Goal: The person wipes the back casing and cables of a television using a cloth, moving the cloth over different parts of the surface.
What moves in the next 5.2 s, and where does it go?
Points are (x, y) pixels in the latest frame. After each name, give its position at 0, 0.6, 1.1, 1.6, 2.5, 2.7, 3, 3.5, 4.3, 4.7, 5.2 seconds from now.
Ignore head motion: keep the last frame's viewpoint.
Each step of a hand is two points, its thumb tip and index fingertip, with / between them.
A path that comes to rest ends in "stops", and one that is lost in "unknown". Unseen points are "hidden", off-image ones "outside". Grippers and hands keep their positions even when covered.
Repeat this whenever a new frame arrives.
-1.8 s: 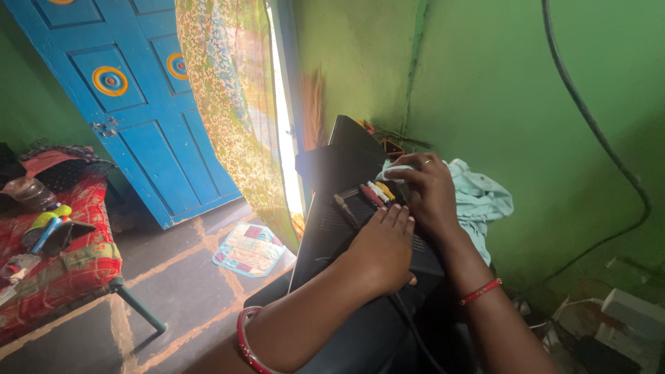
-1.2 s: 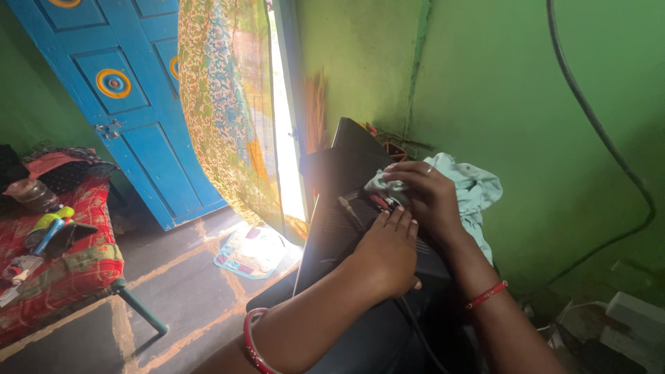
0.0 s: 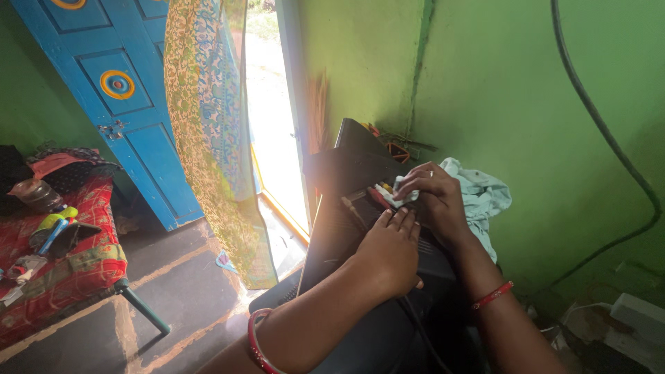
light mint-green cloth: (478, 197) (486, 204) (490, 209) (476, 203) (479, 207) (475, 205) (477, 206) (441, 229) (427, 224) (433, 228) (460, 193)
left hand: (420, 286)/(415, 220) (419, 286)/(416, 220) (419, 288)/(416, 222) (421, 288)/(417, 223) (419, 285)/(416, 225) (418, 286)/(415, 225) (420, 289)/(417, 232) (421, 290)/(418, 235) (427, 284)/(412, 265) (427, 282)/(414, 266) (430, 282)/(411, 274)
right hand: (421, 194)/(401, 193) (412, 186)/(394, 168) (429, 186)/(412, 181) (417, 196)/(398, 171) (426, 189)/(412, 173) (415, 195)/(400, 180) (425, 205)/(406, 202) (409, 188)/(389, 182) (386, 189)/(369, 178) (395, 183)/(378, 178) (383, 201)/(363, 195)

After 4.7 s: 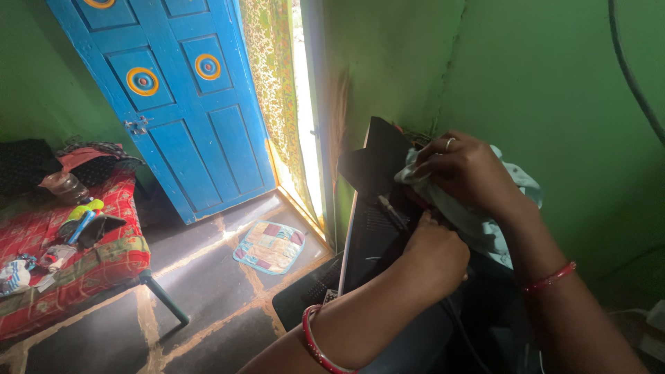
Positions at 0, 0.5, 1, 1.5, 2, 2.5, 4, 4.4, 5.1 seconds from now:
light mint-green cloth: (473, 220) (503, 185) (507, 185) (519, 197) (512, 192) (515, 193) (528, 207) (531, 207) (512, 194)
left hand: (463, 275)/(447, 260) (465, 276)/(444, 267) (468, 274)/(442, 268) (488, 276)/(447, 256) (486, 279)/(446, 262) (480, 287)/(448, 245) stops
right hand: (433, 176)/(417, 170) (421, 193)/(402, 186) (416, 199)/(405, 188) (435, 188)/(422, 181) (425, 193)/(409, 191) (433, 192)/(411, 186) (465, 177)/(433, 171) (451, 176)/(432, 169) (429, 195)/(409, 192)

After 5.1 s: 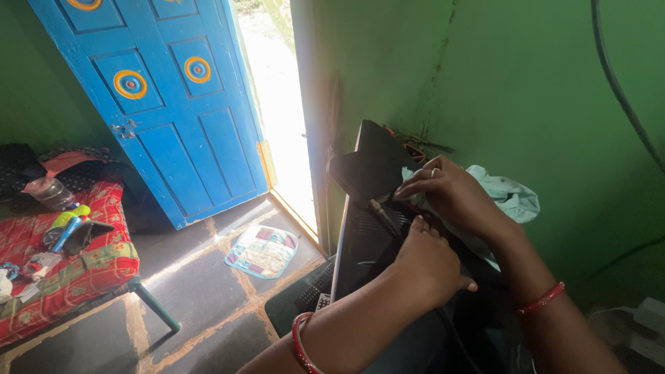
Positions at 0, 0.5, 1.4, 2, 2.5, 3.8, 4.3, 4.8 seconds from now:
light mint-green cloth: (503, 197) (515, 203) (507, 200) (519, 210) (526, 217) (519, 217) stops
left hand: (473, 289)/(442, 249) (475, 287)/(442, 246) (476, 290)/(443, 247) (475, 291)/(444, 254) (476, 289)/(443, 240) (478, 292)/(444, 252) (470, 297)/(440, 261) (465, 307)/(444, 253)
right hand: (421, 198)/(401, 195) (442, 192)/(420, 189) (441, 211)/(417, 203) (447, 202)/(425, 180) (451, 191)/(445, 165) (462, 198)/(428, 179) (443, 217)/(421, 200) (453, 213)/(422, 192)

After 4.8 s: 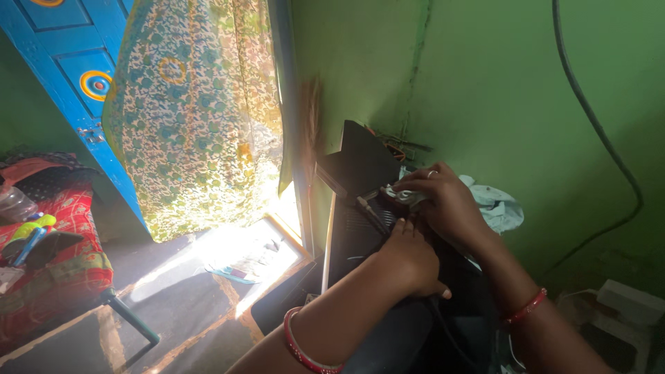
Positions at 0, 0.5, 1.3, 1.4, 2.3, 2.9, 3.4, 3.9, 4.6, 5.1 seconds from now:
light mint-green cloth: (490, 206) (473, 204) (452, 202) (453, 202) (473, 204) (464, 204) (470, 210) (467, 218) (489, 230) (496, 233)
left hand: (444, 297)/(422, 247) (425, 325)/(411, 251) (421, 316)/(411, 263) (420, 317)/(410, 265) (420, 311)/(417, 252) (419, 312)/(415, 255) (425, 306)/(421, 254) (437, 299)/(435, 273) (487, 256)/(470, 248) (495, 254)/(475, 241)
right hand: (428, 208)/(398, 189) (403, 200)/(380, 180) (375, 223)/(359, 207) (384, 227)/(362, 211) (414, 211)/(392, 187) (411, 227)/(387, 214) (430, 243)/(413, 220) (461, 260)/(451, 229) (479, 275)/(472, 240) (493, 275)/(489, 241)

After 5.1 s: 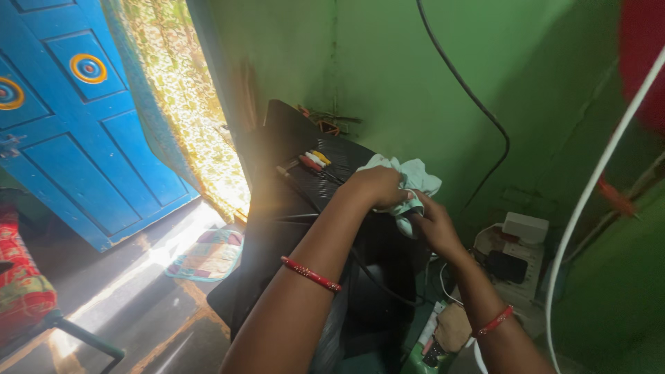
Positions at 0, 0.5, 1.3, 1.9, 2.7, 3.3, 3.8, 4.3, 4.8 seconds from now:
light mint-green cloth: (409, 181) (426, 194) (492, 228) (501, 268) (459, 268) (452, 269) (454, 268) (450, 269) (454, 265)
thick black cable: (507, 140) (507, 140) (525, 136) (561, 101) (605, 64) (599, 86) (601, 93) (582, 101) (567, 107)
left hand: (407, 199)/(392, 192) (429, 232)/(418, 214) (442, 296)/(439, 292) (445, 289)/(445, 290) (459, 311)/(460, 299) (454, 329)/(455, 320) (472, 316)/(458, 308) (467, 327)/(461, 318) (471, 343)/(464, 342)
right hand: (413, 219)/(408, 190) (429, 229)/(425, 207) (512, 241)/(513, 224) (515, 278)/(503, 272) (480, 269)/(466, 264) (472, 263)/(460, 260) (471, 264)/(460, 266) (465, 260)/(457, 262) (463, 255)/(461, 248)

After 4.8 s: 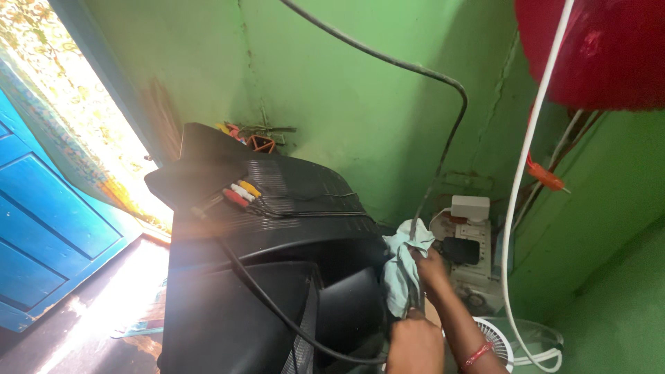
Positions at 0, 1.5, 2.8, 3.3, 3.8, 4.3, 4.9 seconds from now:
light mint-green cloth: (404, 262) (405, 249) (401, 235) (402, 232) (401, 232) (404, 228) (400, 221)
thick black cable: (464, 100) (468, 97) (435, 98) (445, 91) (431, 102) (426, 108) (420, 108)
left hand: (427, 336)/(423, 337) (415, 278)/(409, 281) (410, 302)/(402, 302) (417, 287)/(409, 283) (409, 287)/(402, 275) (409, 297)/(402, 286) (406, 303)/(400, 292)
right hand: (410, 250)/(408, 244) (411, 252)/(406, 246) (407, 230)/(409, 224) (409, 229)/(410, 226) (406, 233)/(411, 232) (406, 225)/(412, 219) (407, 219)/(412, 203)

